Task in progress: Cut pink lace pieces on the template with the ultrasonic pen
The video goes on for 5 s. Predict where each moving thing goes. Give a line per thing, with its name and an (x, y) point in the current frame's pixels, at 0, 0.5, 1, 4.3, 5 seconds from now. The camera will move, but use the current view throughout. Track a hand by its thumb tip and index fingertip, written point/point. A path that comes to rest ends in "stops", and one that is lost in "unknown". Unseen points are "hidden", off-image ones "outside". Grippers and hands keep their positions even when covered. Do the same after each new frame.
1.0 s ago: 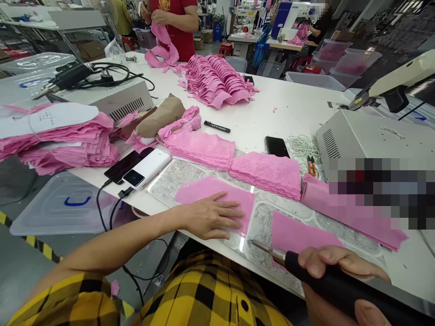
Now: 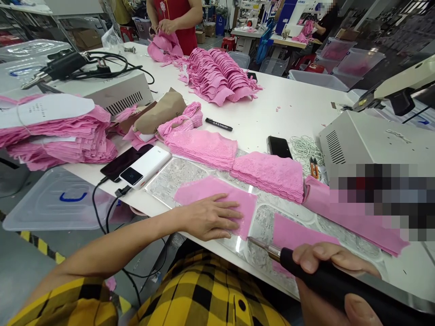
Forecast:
black ultrasonic pen: (336, 283) (332, 282) (332, 284) (244, 220) (224, 206)
left hand: (230, 238)/(239, 233) (229, 239)/(238, 233) (229, 238)/(238, 233) (177, 198)/(194, 199) (176, 200)/(194, 203)
right hand: (347, 288)/(338, 263) (347, 288)/(336, 262) (338, 282)/(329, 265) (252, 219)/(248, 203) (216, 199)/(216, 192)

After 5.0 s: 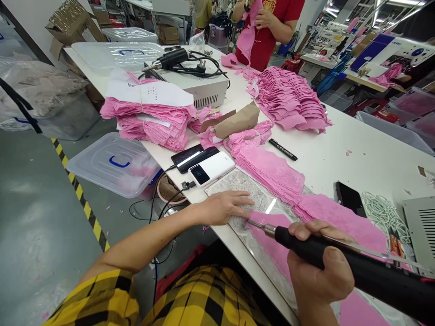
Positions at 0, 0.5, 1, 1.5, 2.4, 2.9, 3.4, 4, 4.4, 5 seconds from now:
black ultrasonic pen: (343, 263) (347, 262) (354, 259) (372, 262) (420, 269) (419, 270) (401, 265) (380, 256) outside outside
left hand: (230, 209)/(248, 220) (230, 209)/(247, 220) (230, 210)/(247, 219) (229, 208)/(249, 218) (242, 224)/(254, 223) (241, 223)/(253, 224) (239, 223)/(253, 225) (238, 223)/(253, 225) (240, 220)/(254, 222) (240, 217)/(254, 221)
right hand: (326, 246)/(323, 237) (321, 243)/(321, 240) (329, 235)/(330, 228) (341, 234)/(343, 230) (376, 236)/(379, 233) (373, 237)/(375, 236) (362, 233)/(362, 236) (345, 228)/(346, 228) (385, 240)/(387, 238) (417, 266)/(420, 263)

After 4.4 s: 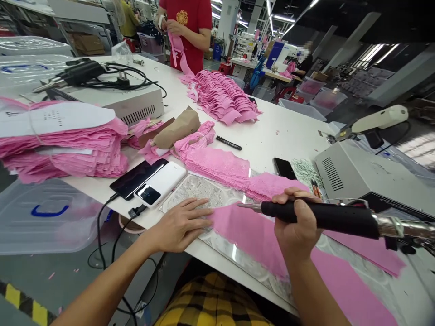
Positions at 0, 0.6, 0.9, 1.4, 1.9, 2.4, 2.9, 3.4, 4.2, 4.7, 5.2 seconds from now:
black ultrasonic pen: (323, 217) (345, 230) (342, 228) (365, 236) (374, 245) (407, 261) (415, 268) outside (431, 285) outside outside
right hand: (294, 202)/(296, 200) (316, 211)/(318, 208) (312, 210)/(314, 209) (334, 219)/(335, 215) (339, 224)/(340, 221) (366, 238)/(367, 234) (371, 240)/(371, 240) (390, 256)/(388, 251) (385, 259)/(380, 253) (397, 271)/(390, 262) (395, 277)/(386, 269)

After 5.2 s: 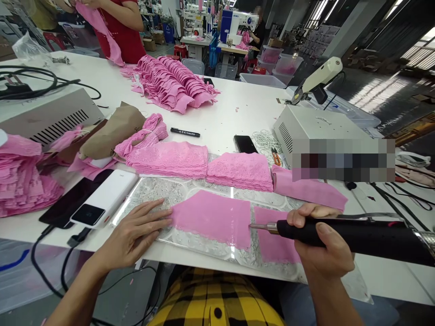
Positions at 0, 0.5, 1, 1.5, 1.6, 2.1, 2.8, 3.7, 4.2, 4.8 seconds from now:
black ultrasonic pen: (353, 236) (374, 231) (356, 219) (353, 216) (355, 218) (372, 241) (407, 242) (428, 244) (415, 238) outside
left hand: (155, 231)/(175, 221) (161, 232)/(180, 222) (267, 279)/(269, 264) (266, 284)/(270, 267) (266, 285)/(270, 267) (266, 287)/(270, 269) (263, 286)/(272, 266) (262, 283)/(273, 267) (262, 279)/(274, 267) (256, 274)/(273, 265)
right hand: (318, 224)/(314, 218) (339, 216)/(337, 209) (324, 208)/(324, 202) (319, 203)/(320, 202) (323, 205)/(323, 202) (339, 229)/(335, 220) (369, 223)/(368, 218) (384, 223)/(383, 220) (376, 220)/(378, 219) (405, 229)/(406, 228)

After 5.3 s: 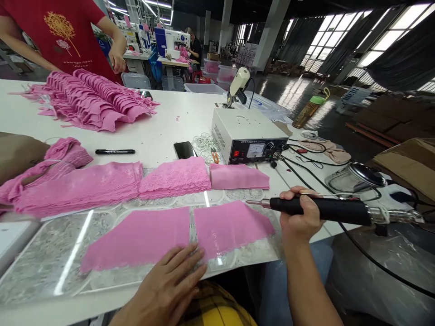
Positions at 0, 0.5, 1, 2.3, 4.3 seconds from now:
black ultrasonic pen: (323, 209) (328, 216) (352, 229) (373, 242) hidden
pink fabric and lace panel: (230, 226) (230, 226) (230, 226) (230, 226) (167, 234)
left hand: (191, 282)/(209, 266) (190, 281)/(209, 266) (190, 280)/(210, 267) (191, 280)/(210, 267) (113, 230)/(116, 234)
right hand: (299, 198)/(301, 197) (303, 204)/(304, 203) (325, 215)/(325, 213) (342, 225)/(342, 224) unknown

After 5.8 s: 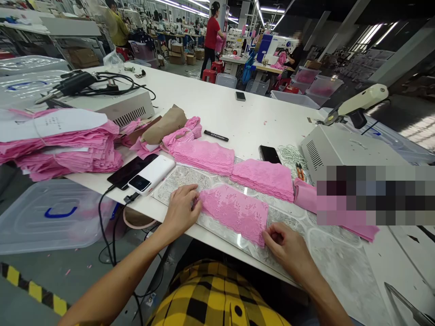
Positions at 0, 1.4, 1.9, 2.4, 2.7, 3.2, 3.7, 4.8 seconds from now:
pink fabric and lace panel: (233, 216) (207, 160) hidden hidden hidden hidden hidden hidden
pink fabric and lace panel: (235, 210) (206, 157) (203, 152) stops
sheer pink lace piece: hidden hidden hidden hidden (263, 172) (258, 172) (229, 196) (221, 206)
left hand: (198, 201)/(199, 201) (184, 153)/(182, 156) unknown
right hand: (264, 231)/(269, 240) (235, 164)/(234, 166) (265, 182)/(261, 181) (267, 181)/(264, 184) (268, 180)/(264, 183) (268, 181)/(266, 177) (253, 214)/(243, 214) (254, 179)/(249, 180)

